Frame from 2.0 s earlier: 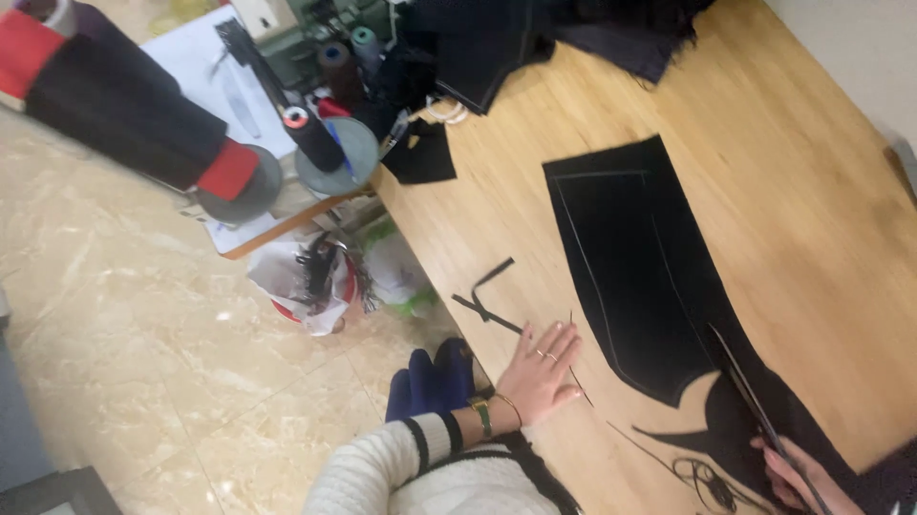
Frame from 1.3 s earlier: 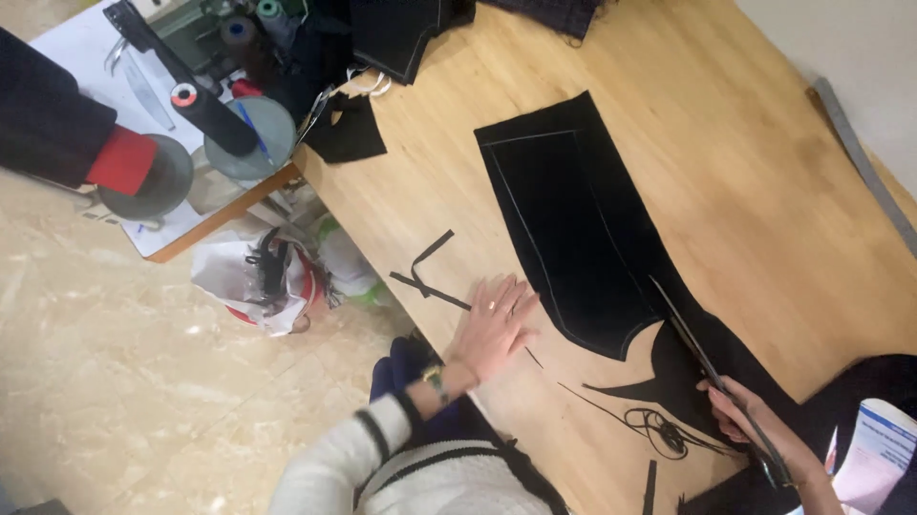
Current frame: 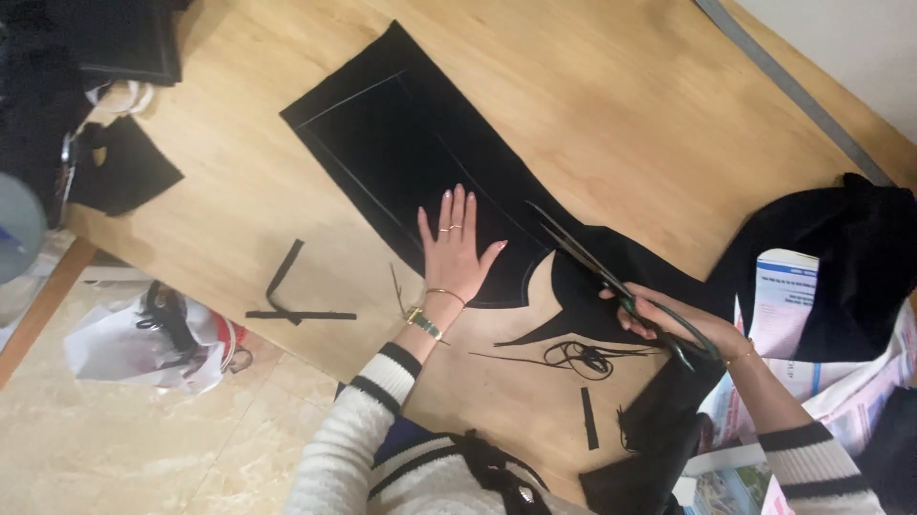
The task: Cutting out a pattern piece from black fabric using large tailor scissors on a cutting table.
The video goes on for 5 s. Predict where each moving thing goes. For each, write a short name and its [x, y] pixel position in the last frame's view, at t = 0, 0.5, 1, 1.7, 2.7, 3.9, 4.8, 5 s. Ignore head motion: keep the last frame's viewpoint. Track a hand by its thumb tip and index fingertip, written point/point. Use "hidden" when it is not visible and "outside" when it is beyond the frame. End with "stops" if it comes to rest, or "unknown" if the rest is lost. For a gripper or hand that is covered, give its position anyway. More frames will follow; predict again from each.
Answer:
large tailor scissors: [608, 278] [591, 259] [590, 257] [562, 236] [534, 213] [487, 164] [459, 130] [459, 132]
chalk-marked black fabric pattern piece: [418, 179] [421, 173] [421, 172] [416, 168] [407, 162] [415, 163] stops
left hand: [506, 241]/[474, 195] [507, 239]/[475, 194] [506, 238]/[475, 194] [504, 239]/[472, 193] [466, 191]/[437, 148] [408, 122]/[385, 81] stops
right hand: [633, 291]/[607, 304] [605, 269]/[587, 286] [597, 258]/[592, 287] [564, 240]/[569, 270] [533, 218]/[543, 248] [479, 165]/[492, 200] [448, 125]/[464, 166] [446, 127]/[465, 165]

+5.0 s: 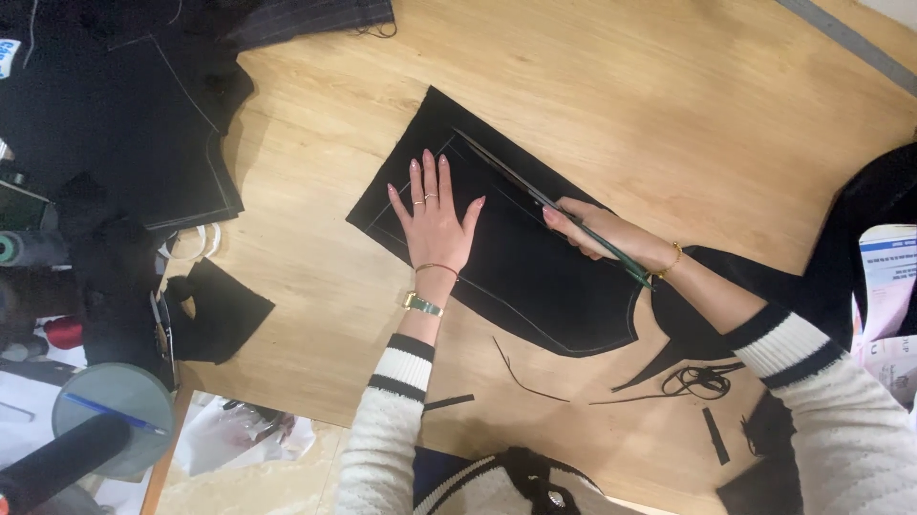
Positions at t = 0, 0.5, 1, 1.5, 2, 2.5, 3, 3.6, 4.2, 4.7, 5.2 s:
large tailor scissors: [547, 203] [533, 189] [521, 175] [686, 221] [797, 301] [801, 303] [800, 307] [812, 308] [873, 376] [791, 441] [770, 445]
chalk-marked black fabric pattern piece: [502, 235] [499, 235] [500, 236] [501, 242] [506, 243] [509, 249] [517, 238] [526, 218] [530, 222] [534, 217] [539, 220]
black fabric remnant with long strip: [702, 309] [702, 309] [702, 309] [733, 290] [781, 291] [787, 293] [790, 298] [799, 328] stops
left hand: [482, 196]/[446, 158] [482, 197]/[445, 157] [483, 198]/[446, 158] [486, 199]/[447, 158] [492, 203]/[461, 164] [555, 283]/[520, 250] [556, 257]/[517, 213] [566, 258]/[534, 219] [578, 286]/[544, 251] [631, 310]/[623, 295] [599, 319]/[595, 306]
right hand: [539, 207]/[555, 231] [521, 192]/[539, 215] [504, 181]/[523, 197] [666, 230]/[681, 231] [769, 329]/[812, 313] [783, 324]/[807, 309] [788, 326]/[803, 309] [830, 329]/[786, 310] [885, 454]/[825, 380] [868, 505]/[762, 452] [826, 502]/[753, 489]

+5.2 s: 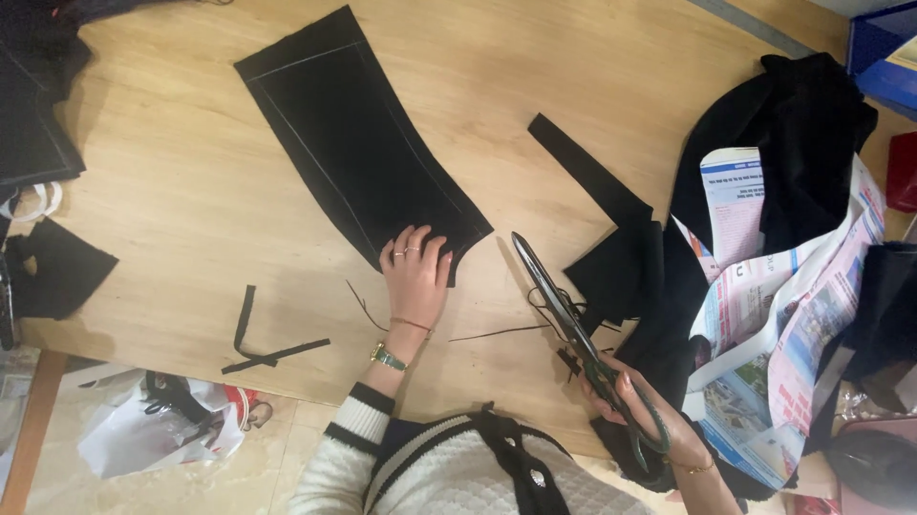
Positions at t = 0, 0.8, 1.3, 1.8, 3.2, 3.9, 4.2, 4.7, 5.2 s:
large tailor scissors: [579, 340] [501, 368] [505, 340] [476, 389] [571, 361] [554, 319] [556, 319] [562, 323] [563, 332]
chalk-marked black fabric pattern piece: [358, 152] [352, 182] [352, 182] [352, 182] [365, 161] [367, 161] [365, 165] stops
left hand: [447, 254]/[444, 243] [156, 244]/[48, 253] outside outside [465, 257]/[468, 247] [474, 248]/[472, 239] [477, 248]/[471, 241] [476, 245]/[470, 242] [489, 257]/[488, 245]
right hand: [615, 381]/[574, 391] [545, 381]/[504, 386] [475, 338]/[461, 352] [509, 388]/[487, 412] [612, 400]/[569, 400] [570, 339]/[556, 349] [581, 346]/[558, 331] [580, 350]/[562, 335] [593, 365]/[555, 344]

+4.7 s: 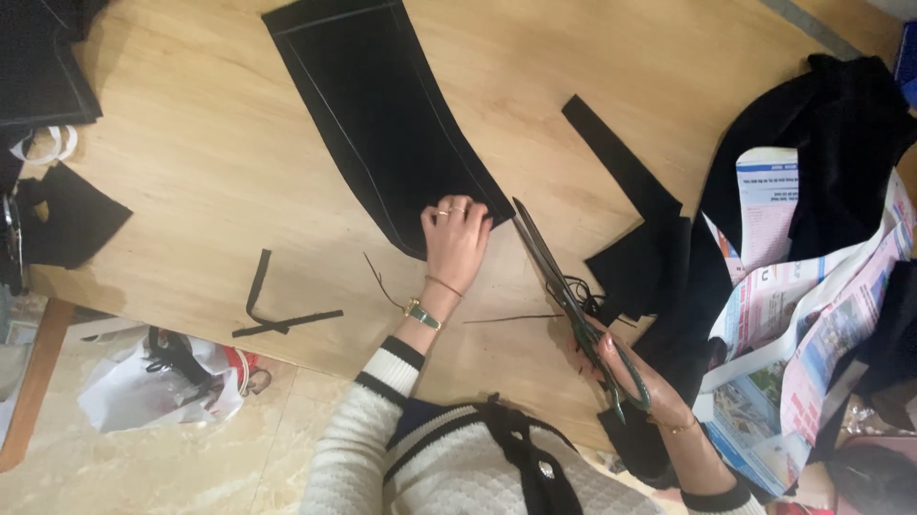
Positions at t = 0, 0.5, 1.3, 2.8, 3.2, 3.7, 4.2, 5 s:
large tailor scissors: [572, 303] [573, 314] [573, 300] [571, 297] [574, 293] [574, 290] [555, 267] [539, 258]
left hand: [489, 218]/[483, 214] [501, 231]/[501, 219] [500, 239]/[498, 228] [537, 270]/[510, 219] stops
right hand: [589, 331]/[569, 316] [601, 347]/[563, 324] [599, 329]/[570, 302] [587, 322]/[569, 294] [586, 312]/[559, 328] [593, 304]/[567, 307] [555, 285]/[547, 255] [549, 269]/[533, 249]

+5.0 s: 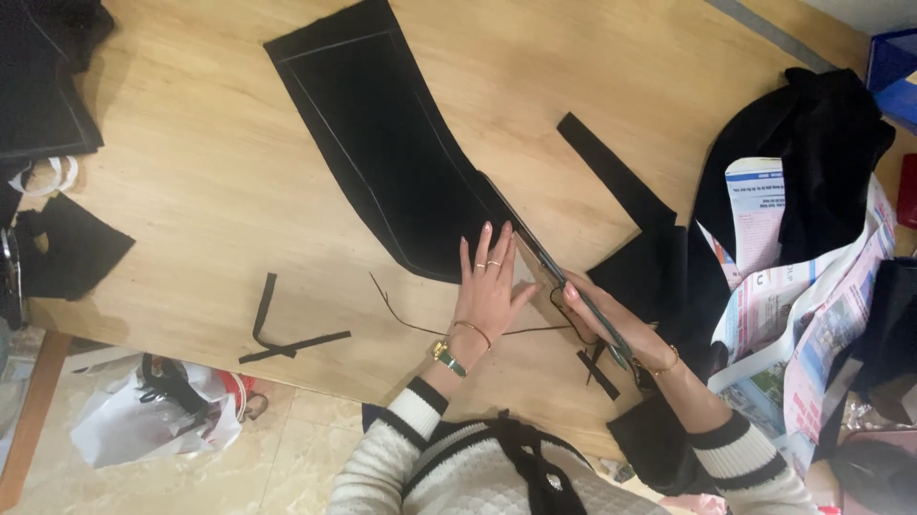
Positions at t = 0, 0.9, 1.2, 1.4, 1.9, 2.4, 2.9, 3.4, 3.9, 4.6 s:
large tailor scissors: [555, 270] [534, 249] [536, 250] [536, 254] [534, 253] [623, 205] [605, 234] [580, 209] [587, 227] [587, 227]
chalk-marked black fabric pattern piece: [385, 147] [383, 142] [383, 139] [386, 143] [384, 142] [388, 144] [399, 149] [412, 150] [419, 149] [407, 161]
left hand: [542, 284]/[513, 233] [540, 281]/[512, 232] [540, 282]/[512, 232] [539, 281]/[511, 231] [541, 283]/[513, 233] [533, 281]/[528, 262] [462, 309]/[460, 294] [357, 250]/[366, 249] [380, 235]/[387, 239] [403, 241]/[409, 256]
right hand: [562, 281]/[541, 261] [541, 265]/[524, 275] [534, 264]/[523, 260] [544, 263]/[528, 283] [537, 260]/[528, 281] [606, 235]/[605, 205] [589, 265]/[623, 235] [560, 224]/[578, 191] [324, 92]/[314, 77] [299, 35]/[276, 7]

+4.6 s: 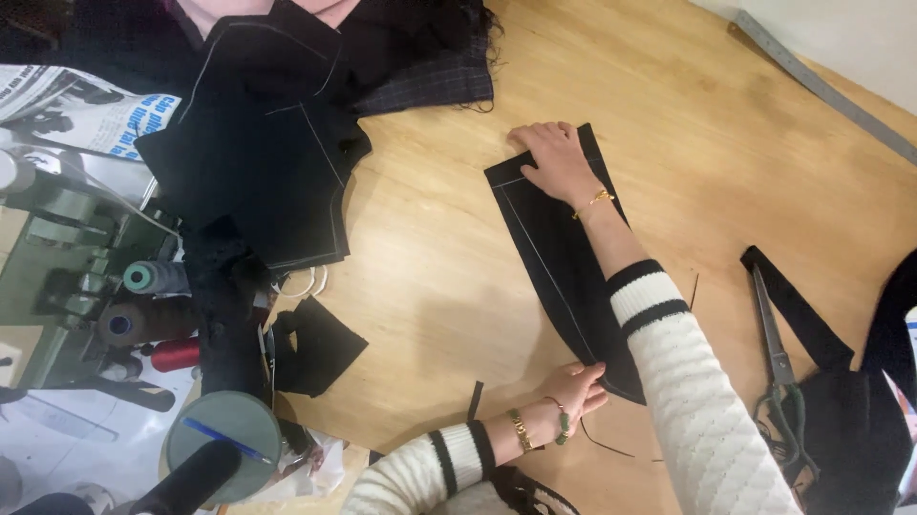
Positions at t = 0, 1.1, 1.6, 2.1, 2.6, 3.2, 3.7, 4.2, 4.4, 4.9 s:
large tailor scissors: [779, 366] [779, 366] [779, 366] [779, 366] [779, 366] [779, 366] [789, 374] [827, 425] [824, 488] [707, 508]
chalk-marked black fabric pattern piece: [570, 260] [545, 285] [540, 280] [550, 277] [555, 280] [539, 276] [539, 282] [539, 281] [533, 279] [539, 286]
left hand: [603, 364]/[587, 366] [492, 242]/[486, 220] [581, 326]/[576, 288] [475, 268]/[456, 247] outside unknown
right hand: [527, 167]/[511, 142] [692, 321]/[706, 314] [629, 327]/[648, 304] [634, 327]/[651, 306] [650, 329]/[663, 301] [807, 420]/[832, 401] [776, 438]/[813, 407] [774, 472]/[791, 452] outside/[757, 505] outside

